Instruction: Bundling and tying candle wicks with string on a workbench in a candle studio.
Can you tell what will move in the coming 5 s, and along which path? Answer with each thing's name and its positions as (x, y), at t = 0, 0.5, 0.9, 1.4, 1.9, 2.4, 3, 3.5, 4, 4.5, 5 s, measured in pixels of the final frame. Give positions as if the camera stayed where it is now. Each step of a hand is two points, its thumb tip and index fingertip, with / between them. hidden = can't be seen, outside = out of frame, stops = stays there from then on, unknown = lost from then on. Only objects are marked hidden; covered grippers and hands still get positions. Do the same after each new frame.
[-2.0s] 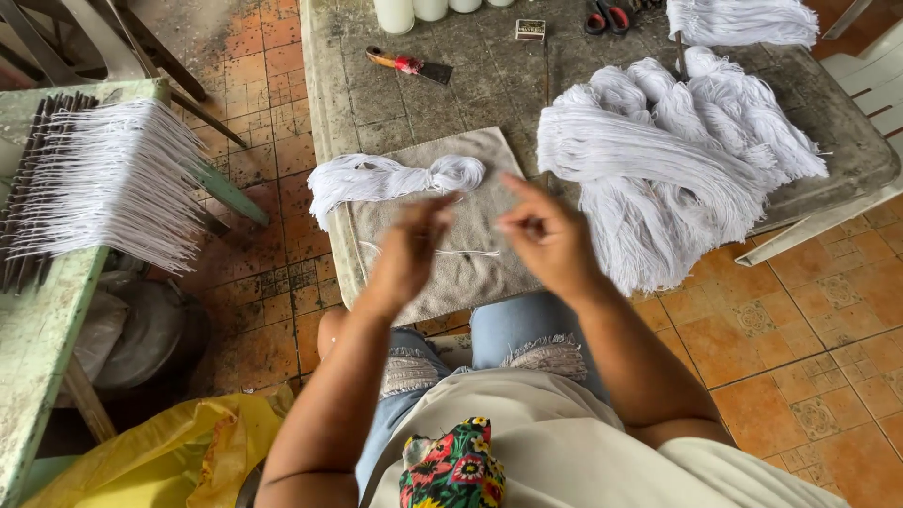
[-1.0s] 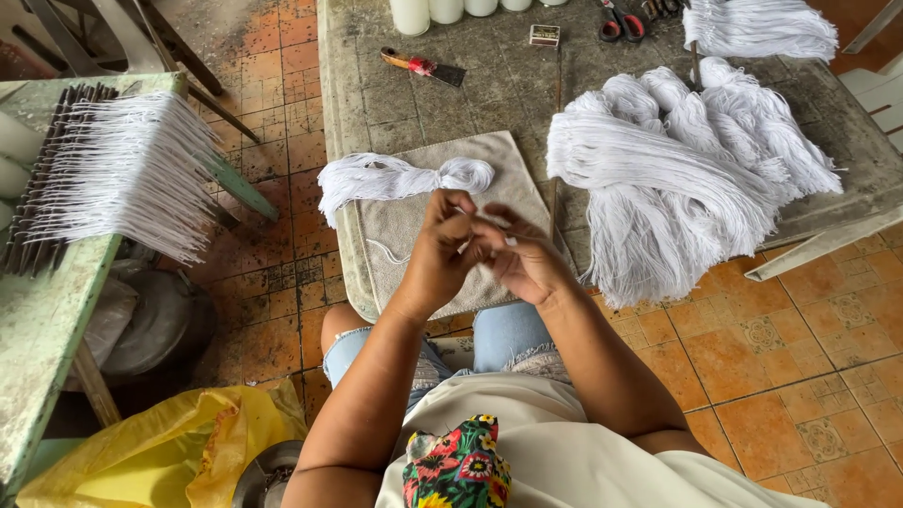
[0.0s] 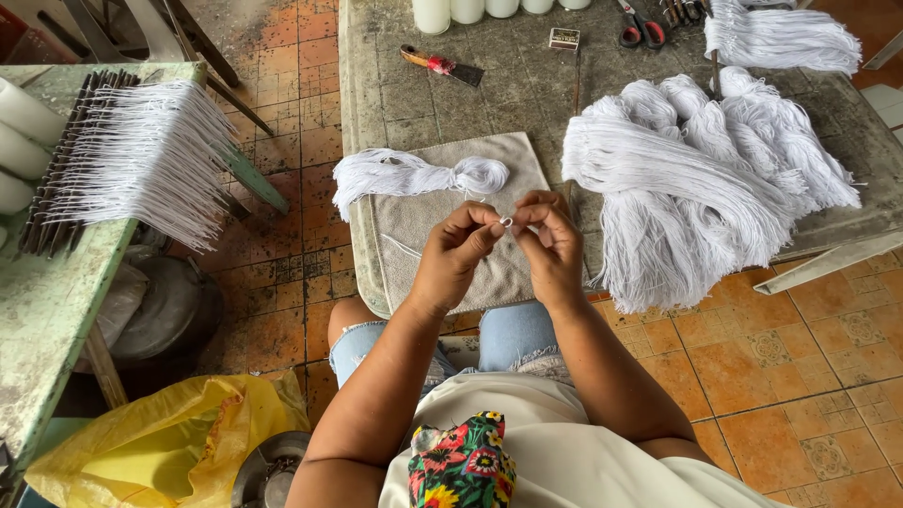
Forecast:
white wick string: (505, 222) (513, 222) (533, 244) (850, 191) hidden hidden (665, 246) (687, 251) (674, 259) (682, 277) (556, 245)
white wick string: hidden hidden hidden hidden (473, 172) (569, 233) (537, 214) (544, 240) (546, 244) (548, 223) (491, 243)
left hand: (501, 230)/(499, 229) (512, 224)/(512, 222) (530, 231)/(533, 229) (452, 200)/(454, 194) (450, 183)/(462, 164) (472, 184)/(485, 157) (426, 225)/(420, 234) (417, 230)/(417, 221) (448, 246)/(443, 245) (409, 227)/(402, 223) (486, 235)/(497, 225)
right hand: (514, 220)/(515, 224) (550, 209)/(545, 225) (500, 285)/(492, 237) (817, 159)/(816, 187) (494, 175)/(491, 173) (657, 164)/(646, 157) (654, 207)/(654, 209) (668, 224)/(672, 229) (653, 230)/(654, 235) (735, 232)/(731, 228) (514, 245)/(514, 247)

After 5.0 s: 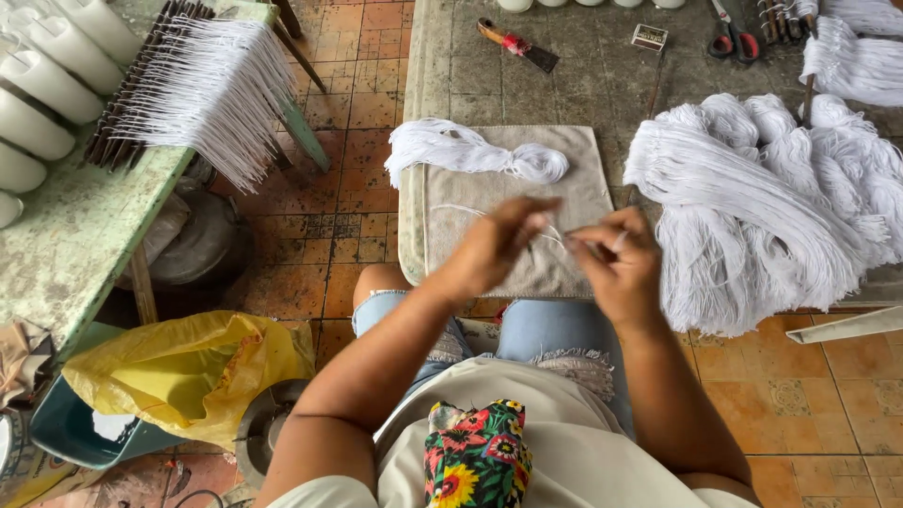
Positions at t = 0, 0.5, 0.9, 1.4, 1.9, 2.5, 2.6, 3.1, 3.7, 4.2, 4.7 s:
white wick string: (618, 243) (623, 240) (632, 265) (631, 252) (620, 248) (648, 253) (640, 263) (798, 248) (655, 190) (570, 155) (715, 122)
white wick string: (550, 229) (559, 229) (561, 265) (567, 230) (571, 234) (581, 237) (572, 243) (717, 221) hidden hidden hidden
white wick string: hidden hidden hidden hidden hidden hidden hidden hidden hidden (544, 154) (618, 131)
left hand: (550, 219)/(561, 211) (559, 232)/(556, 228) (570, 270)/(573, 260) (560, 229)/(557, 229) (564, 239)/(561, 234) (568, 232)/(567, 228) (567, 229)/(567, 224) (536, 216)/(541, 215) (546, 152)/(539, 152) (544, 145)/(541, 151) (535, 126)/(534, 119)
right hand: (572, 235)/(573, 237) (581, 232)/(579, 220) (554, 239)/(555, 255) (576, 239)/(600, 219) (569, 237)/(576, 236) (617, 237)/(607, 253) (584, 263)/(580, 264) outside (566, 148)/(557, 136) (535, 158)/(538, 149) (735, 100)/(730, 99)

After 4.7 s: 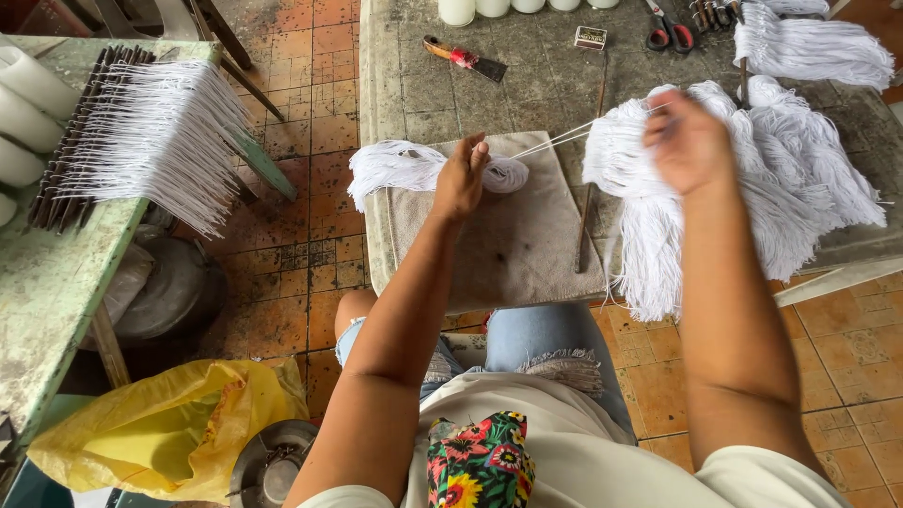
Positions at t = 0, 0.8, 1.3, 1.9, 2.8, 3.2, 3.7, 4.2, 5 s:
white wick string: (653, 120) (635, 215) (674, 272) (670, 275) (690, 244) (568, 228) (531, 285) (551, 292) (544, 275)
white wick string: (564, 138) (568, 187) (563, 244) (559, 245) (561, 210) (509, 243) (517, 262) (521, 230) (530, 229)
left hand: (484, 143)/(484, 136) (540, 184)/(538, 199) (426, 211)/(423, 212) (442, 225)/(437, 227) (370, 199)/(366, 219) (541, 250)/(541, 223) (531, 264)/(535, 255) (509, 228)/(512, 226) (521, 235)/(518, 229)
right hand: (668, 98)/(664, 98) (619, 173)/(616, 179) (678, 208)/(679, 216) (675, 205)/(677, 210) (659, 200)/(668, 196) (530, 233)/(527, 227) (520, 248)/(523, 258) (528, 232)/(527, 232) (562, 221)/(554, 230)

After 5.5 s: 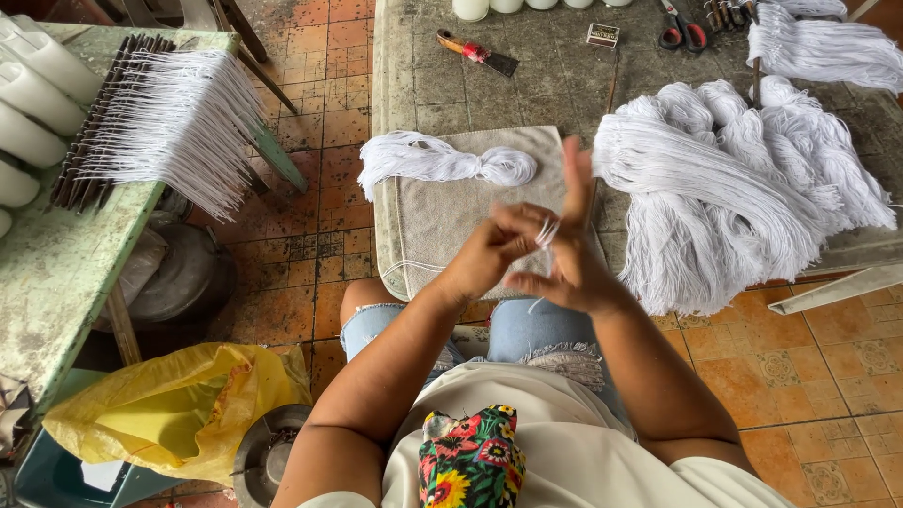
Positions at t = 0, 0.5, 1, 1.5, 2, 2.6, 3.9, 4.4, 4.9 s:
white wick string: (545, 247) (558, 212) (564, 194) (590, 207) (763, 168) (691, 250) (730, 246) (762, 180) (612, 224)
white wick string: hidden hidden (531, 166) (541, 136) (597, 164) (577, 201) (575, 219) (582, 195) (537, 209)
left hand: (545, 235)/(548, 239) (520, 228)/(520, 231) (480, 161)/(485, 127) (488, 161)/(489, 126) (502, 153)/(506, 130) (486, 204)/(478, 218) (452, 226)/(447, 226) (421, 203)/(417, 201) (553, 213)/(551, 193)

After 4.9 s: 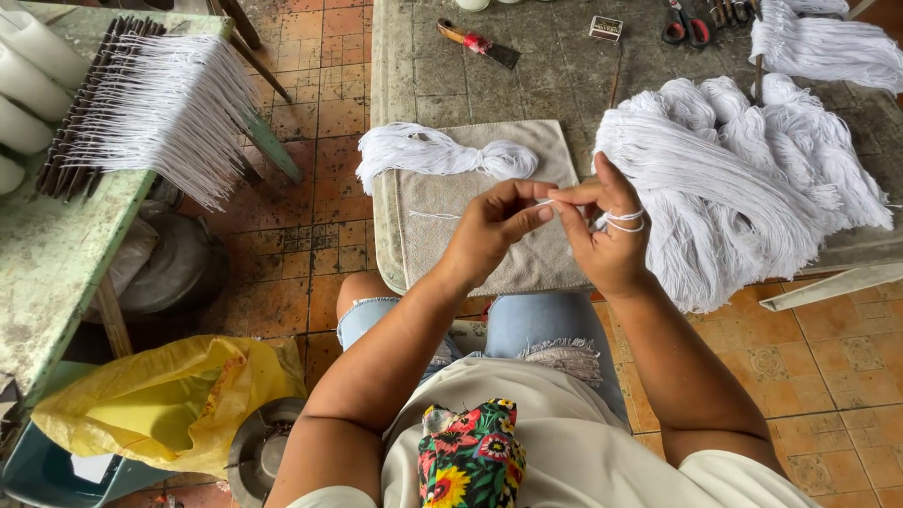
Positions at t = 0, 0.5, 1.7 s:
white wick string: (621, 222) (544, 267) (572, 247)
white wick string: (543, 205) (550, 240) (547, 208)
left hand: (560, 208)/(558, 188) (559, 239)/(562, 229) (538, 215)/(534, 214)
right hand: (554, 198)/(596, 153) (544, 220)/(518, 217) (572, 200)/(569, 207)

